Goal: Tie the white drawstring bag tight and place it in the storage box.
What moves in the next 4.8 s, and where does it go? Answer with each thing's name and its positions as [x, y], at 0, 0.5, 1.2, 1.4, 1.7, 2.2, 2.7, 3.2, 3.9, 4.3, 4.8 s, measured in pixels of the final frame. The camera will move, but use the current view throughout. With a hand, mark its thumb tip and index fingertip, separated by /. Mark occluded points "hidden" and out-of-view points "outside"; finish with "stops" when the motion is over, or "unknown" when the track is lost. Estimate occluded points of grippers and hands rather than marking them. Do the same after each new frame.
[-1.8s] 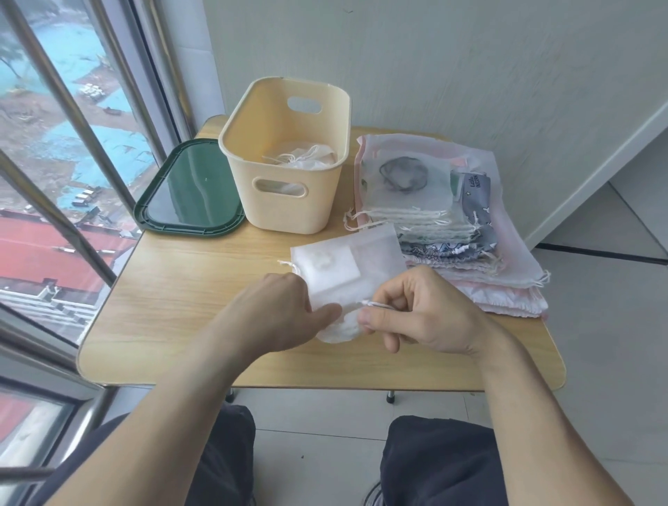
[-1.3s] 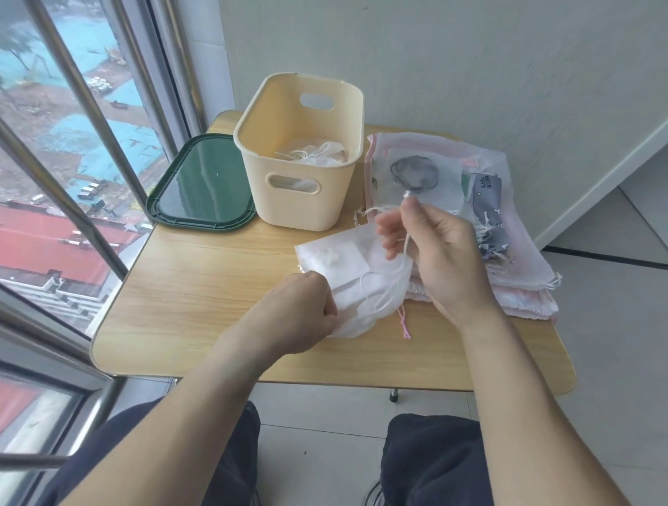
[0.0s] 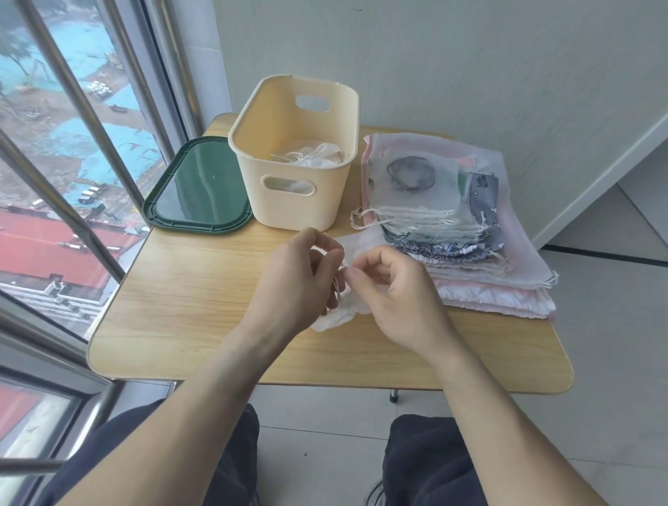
white drawstring bag containing a white block: [348, 284] [341, 293] [338, 316] [336, 318] [331, 325] [330, 331] [332, 320] [360, 311] [339, 304] stops
left hand: [335, 250]/[337, 255] [352, 250]/[351, 239] [352, 255]/[342, 275] [339, 264]/[321, 295] [330, 278]/[343, 297] [380, 298]/[333, 329] [360, 296]/[344, 295] [370, 282]/[377, 286] [345, 293]/[341, 306] [346, 280]/[342, 285] [351, 278]/[347, 293]
right hand: [347, 271]/[348, 276] [334, 290]/[329, 309] [353, 273]/[339, 292] [353, 268]/[341, 286] [346, 271]/[333, 279] [345, 274]/[336, 293] [354, 266]/[340, 279] [365, 262]/[350, 267] [350, 296]/[363, 246] [355, 283]/[348, 274] [349, 296]/[359, 307]

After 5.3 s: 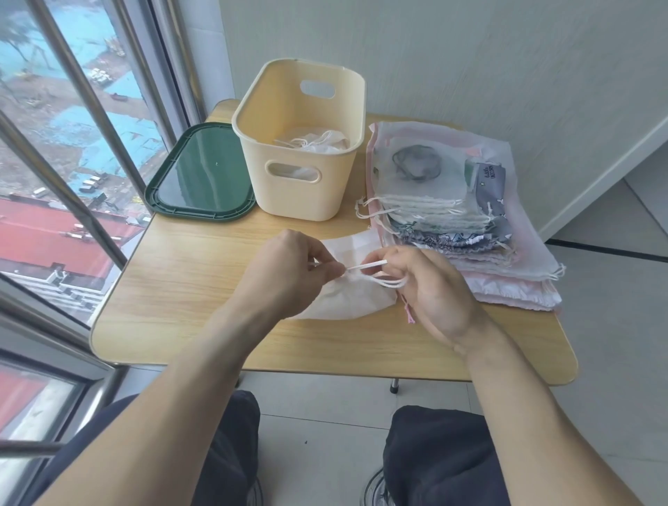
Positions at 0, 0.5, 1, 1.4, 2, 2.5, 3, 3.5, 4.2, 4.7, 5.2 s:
white drawstring bag containing a white block: [344, 282] [349, 277] [340, 285] [346, 283] [340, 287] [326, 308] [328, 306] [333, 300] [332, 308] [330, 323] [343, 331]
left hand: [342, 261]/[335, 272] [343, 259]/[338, 270] [341, 265]/[338, 272] [336, 264]/[335, 272] [332, 233]/[324, 262] [349, 247]/[358, 267] [342, 258]/[343, 278] [340, 248]/[320, 299] [365, 266]/[374, 288] [359, 276]/[355, 303] [371, 271]/[367, 300]
right hand: [383, 256]/[375, 286] [455, 218]/[450, 219] [350, 280]/[341, 267] [374, 270]/[376, 277] [373, 282]/[376, 291] [355, 283]/[360, 293] [366, 261]/[370, 282] [372, 260]/[378, 281] [396, 236]/[388, 284] [370, 265]/[373, 294] [376, 256]/[384, 267]

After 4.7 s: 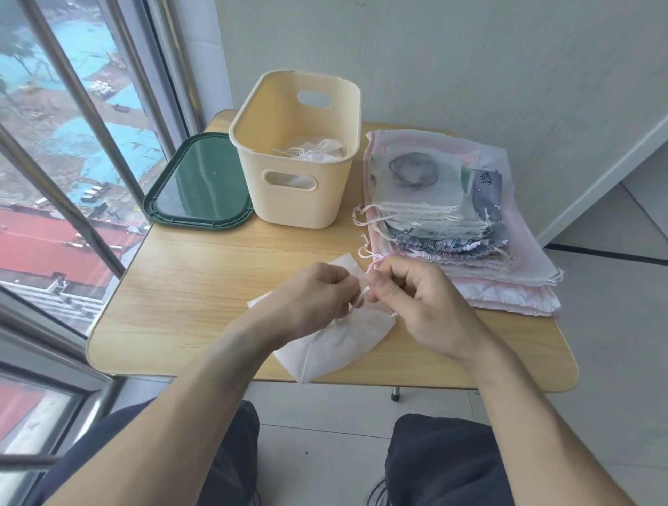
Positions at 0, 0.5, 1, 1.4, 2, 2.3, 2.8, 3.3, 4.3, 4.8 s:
white drawstring bag containing a white block: [328, 332] [340, 339] [335, 335] [329, 336] [323, 340] [323, 319] [320, 319] [329, 316] [317, 321] [317, 321]
left hand: [356, 284]/[353, 311] [368, 279]/[364, 308] [354, 278]/[346, 306] [353, 280]/[342, 306] [363, 280]/[360, 308] [341, 248]/[349, 269] [357, 262]/[358, 283] [360, 268]/[363, 267] [345, 265]/[345, 272] [350, 264]/[343, 275]
right hand: [367, 272]/[370, 302] [373, 263]/[381, 274] [358, 291]/[360, 295] [355, 290]/[347, 300] [361, 274]/[361, 285] [356, 283]/[365, 282] [351, 294]/[363, 294] [370, 275]/[379, 286] [361, 284]/[356, 275] [362, 285]/[366, 286]

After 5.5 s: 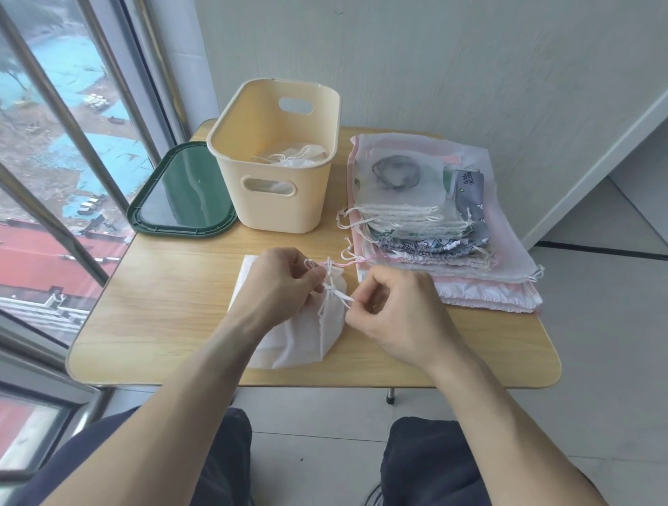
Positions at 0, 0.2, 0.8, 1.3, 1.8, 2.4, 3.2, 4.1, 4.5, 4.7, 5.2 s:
white drawstring bag containing a white block: [299, 323] [299, 326] [302, 327] [321, 297] [353, 275] [352, 179] [310, 144] [289, 127] stops
white drawstring bag containing a coiled black cable: [400, 182] [400, 182] [400, 182] [400, 182] [400, 182] [400, 182] [400, 182] [400, 182] [412, 197] [417, 205] [372, 214]
left hand: [319, 267]/[313, 280] [321, 266]/[315, 281] [318, 273]/[314, 286] [331, 251]/[339, 256] [335, 253]/[323, 246] [337, 181]/[311, 145] [278, 135]/[275, 114] [390, 143]/[412, 129] [364, 199]/[374, 191] [373, 204]/[376, 181] [334, 242]/[326, 234]
right hand: [356, 311]/[361, 312] [359, 324]/[363, 320] [367, 334]/[371, 346] [361, 268]/[354, 259] [369, 262]/[361, 246] [432, 210]/[436, 211] [432, 226]/[435, 218] [448, 221]/[443, 202] [457, 220]/[453, 190] [443, 224]/[456, 173] [406, 249]/[414, 243]

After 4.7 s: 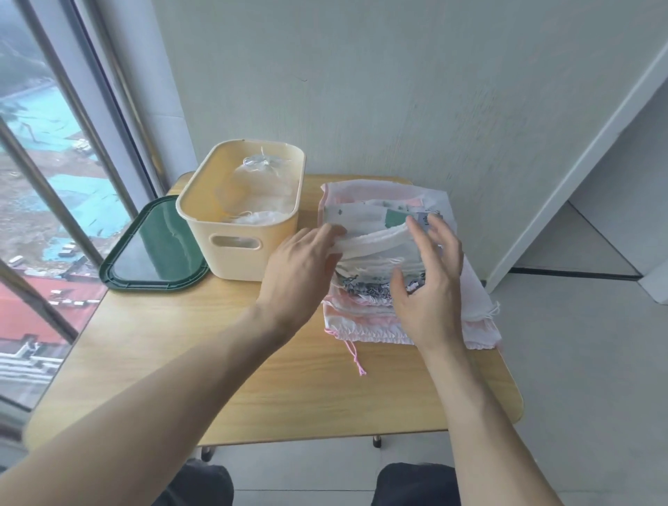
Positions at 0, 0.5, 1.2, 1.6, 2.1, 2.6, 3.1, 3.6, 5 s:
white drawstring bag containing a coiled black cable: [374, 254] [333, 264] [324, 272] [324, 284] [325, 291] [324, 296] [322, 306] [308, 325] [314, 321]
left hand: [334, 254]/[335, 233] [298, 291]/[291, 285] [269, 263]/[257, 293] [290, 279]/[255, 311] [302, 274]/[283, 310] [304, 304]/[266, 324] [279, 290]/[248, 307] [297, 282]/[307, 273] [312, 380]/[308, 374]
right hand: [400, 269]/[406, 224] [369, 293]/[375, 289] [345, 302]/[351, 300] [343, 322]/[340, 319] [385, 284]/[374, 276] [373, 317]/[359, 329] [341, 372]/[359, 385] [303, 394]/[329, 408] [307, 349]/[325, 357]

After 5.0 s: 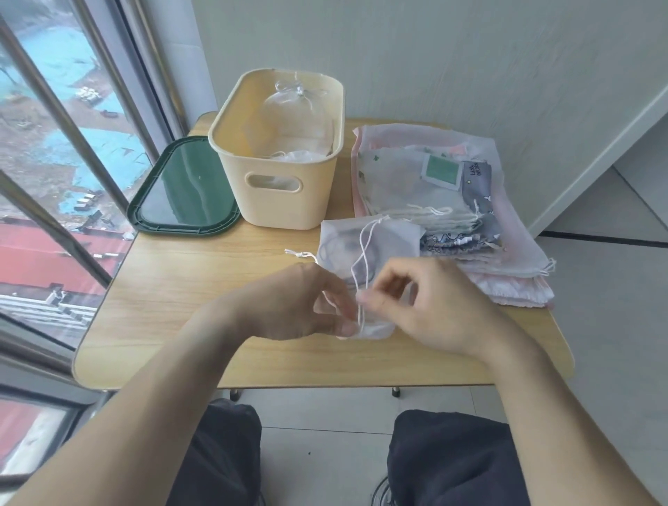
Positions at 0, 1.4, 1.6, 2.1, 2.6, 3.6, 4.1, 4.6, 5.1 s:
white drawstring bag containing a coiled black cable: [363, 269] [364, 291] [366, 288] [370, 289] [367, 292] [363, 287] [355, 314] [351, 317] [348, 315]
left hand: [359, 330]/[354, 323] [371, 288]/[358, 277] [373, 273]/[347, 254] [358, 250]/[358, 255] [374, 286]/[363, 281] [361, 248]/[356, 254] [385, 291]/[332, 314] [382, 310]/[348, 271] [384, 308]/[366, 315]
right hand: [357, 297]/[374, 307] [363, 294]/[348, 291] [368, 287]/[351, 282] [378, 272]/[359, 273] [377, 272]/[364, 275] [384, 263]/[369, 267] [365, 273]/[356, 281] [366, 279]/[364, 295] [364, 269]/[363, 282]

